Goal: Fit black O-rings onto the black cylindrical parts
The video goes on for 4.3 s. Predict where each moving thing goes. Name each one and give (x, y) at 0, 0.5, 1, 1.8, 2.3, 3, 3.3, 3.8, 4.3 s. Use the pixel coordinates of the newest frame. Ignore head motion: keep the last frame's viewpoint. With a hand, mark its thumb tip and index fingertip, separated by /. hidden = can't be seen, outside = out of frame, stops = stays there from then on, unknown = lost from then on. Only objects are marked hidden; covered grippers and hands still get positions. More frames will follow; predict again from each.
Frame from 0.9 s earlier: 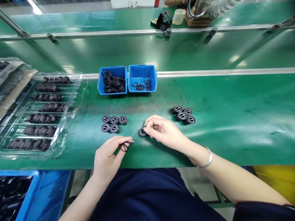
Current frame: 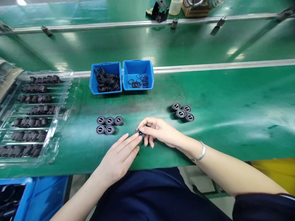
black cylindrical part: (142, 133) (140, 135) (140, 136) (141, 135) (142, 135) (120, 129) stops
black cylindrical part: (175, 107) (175, 107) (175, 107) (175, 107) (175, 107) (175, 107) (175, 107) (177, 109) (141, 135)
bunch of black O-rings: hidden hidden hidden hidden hidden hidden hidden (133, 156) (132, 146)
left hand: (134, 152)/(141, 149) (135, 154)/(140, 151) (138, 156)/(143, 151) (141, 154)/(146, 148) (141, 154)/(146, 149) (122, 147)/(126, 144) (118, 148)/(124, 144) (133, 154)/(139, 152) (133, 146)/(137, 144)
right hand: (138, 129)/(140, 130) (137, 130)/(137, 130) (142, 134)/(135, 133) (139, 127)/(135, 131) (141, 130)/(136, 127) (141, 130)/(137, 126) (144, 131)/(140, 128) (166, 114)/(172, 99) (148, 132)/(144, 125)

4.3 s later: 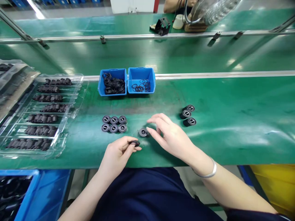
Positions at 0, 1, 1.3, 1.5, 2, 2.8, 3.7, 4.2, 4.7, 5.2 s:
black cylindrical part: (143, 133) (139, 134) (141, 134) (141, 133) (142, 134) (143, 136) (143, 134) (136, 124) (131, 119) (130, 120)
black cylindrical part: (190, 122) (190, 122) (190, 122) (190, 122) (190, 122) (190, 122) (190, 122) (190, 122) (190, 122) (183, 127)
bunch of black O-rings: (134, 144) (132, 148) hidden hidden hidden hidden hidden hidden hidden (141, 151)
left hand: (135, 144)/(138, 142) (127, 148)/(133, 143) (135, 152)/(141, 147) (135, 151)/(141, 147) (137, 151)/(142, 149) (138, 155)/(144, 151) (140, 155)/(146, 148) (139, 142)/(141, 139) (134, 137)/(135, 139) (141, 150)/(144, 149)
right hand: (149, 131)/(146, 125) (140, 130)/(145, 135) (140, 130)/(144, 133) (139, 129)/(139, 130) (139, 129)/(139, 130) (141, 132)/(138, 134) (143, 128)/(138, 130) (147, 125)/(143, 120) (165, 134)/(159, 132) (187, 130)/(183, 124)

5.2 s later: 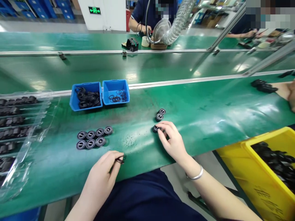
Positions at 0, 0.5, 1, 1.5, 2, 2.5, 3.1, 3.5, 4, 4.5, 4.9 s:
black cylindrical part: (156, 128) (127, 140) (127, 140) (129, 140) (129, 143) (129, 140) (125, 142) stops
bunch of black O-rings: (120, 160) (121, 157) (117, 155) hidden hidden hidden hidden hidden hidden hidden hidden
left hand: (120, 159)/(124, 157) (118, 156)/(125, 152) (113, 155)/(119, 149) (124, 159)/(130, 153) (125, 159)/(131, 154) (125, 161)/(131, 156) (124, 163)/(131, 157) (124, 163)/(130, 155) (126, 164)/(131, 155) stops
right hand: (160, 130)/(156, 126) (126, 158)/(128, 158) (129, 137)/(134, 140) (130, 136)/(135, 139) (124, 139)/(126, 138) (131, 138)/(125, 136) (126, 139)/(121, 140) (127, 136)/(120, 137) (125, 136)/(122, 137) stops

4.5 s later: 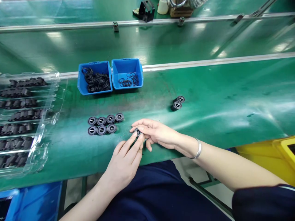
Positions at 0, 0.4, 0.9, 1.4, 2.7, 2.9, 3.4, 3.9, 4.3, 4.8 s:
black cylindrical part: (138, 133) (138, 133) (122, 126) stops
black cylindrical part: (177, 106) (177, 106) (177, 106) (173, 110) (146, 128) (147, 128) (145, 131) (145, 133) stops
bunch of black O-rings: hidden hidden hidden (131, 153) (138, 149) hidden hidden hidden hidden hidden
left hand: (139, 154)/(143, 148) (140, 153)/(145, 146) (124, 144)/(129, 140) (130, 150)/(136, 146) (135, 146)/(141, 142) (141, 146)/(146, 144) (138, 151)/(144, 144) (139, 153)/(142, 148) (140, 155)/(144, 151) (142, 155)/(145, 153)
right hand: (138, 127)/(134, 127) (138, 126)/(134, 127) (146, 129)/(141, 126) (177, 111)/(173, 108) (148, 124)/(152, 128) (148, 123)/(152, 127) (144, 127)/(143, 128) (143, 128)/(140, 129) (150, 134)/(141, 128) (143, 128)/(137, 130)

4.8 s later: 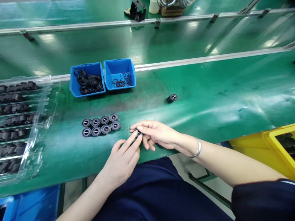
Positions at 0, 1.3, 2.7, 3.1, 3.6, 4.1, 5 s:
black cylindrical part: (138, 133) (139, 134) (122, 116) stops
black cylindrical part: (172, 98) (172, 98) (173, 98) (149, 122) (144, 127) (138, 133) (140, 134)
left hand: (137, 154)/(140, 152) (136, 157)/(140, 153) (130, 140)/(134, 140) (130, 146)/(135, 142) (129, 145)/(134, 139) (127, 145)/(131, 141) (133, 152)/(139, 147)
right hand: (137, 127)/(131, 130) (137, 129)/(134, 129) (173, 101)/(175, 92) (147, 125)/(143, 119) (134, 146)/(137, 146) (140, 128)/(145, 132) (135, 129)/(136, 129)

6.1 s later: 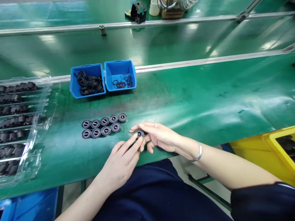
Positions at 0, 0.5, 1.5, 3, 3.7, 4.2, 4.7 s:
black cylindrical part: (139, 134) (139, 133) (126, 124) stops
left hand: (136, 156)/(141, 151) (135, 155)/(140, 152) (128, 146)/(132, 145) (122, 81)/(123, 83) (123, 120)/(123, 112) (123, 119)/(123, 112) (122, 115)/(121, 109)
right hand: (138, 127)/(131, 131) (139, 123)/(134, 128) (140, 127)/(138, 124) (129, 115)/(125, 110) (123, 117)/(121, 113) (122, 118)/(121, 115) (121, 120)/(120, 116)

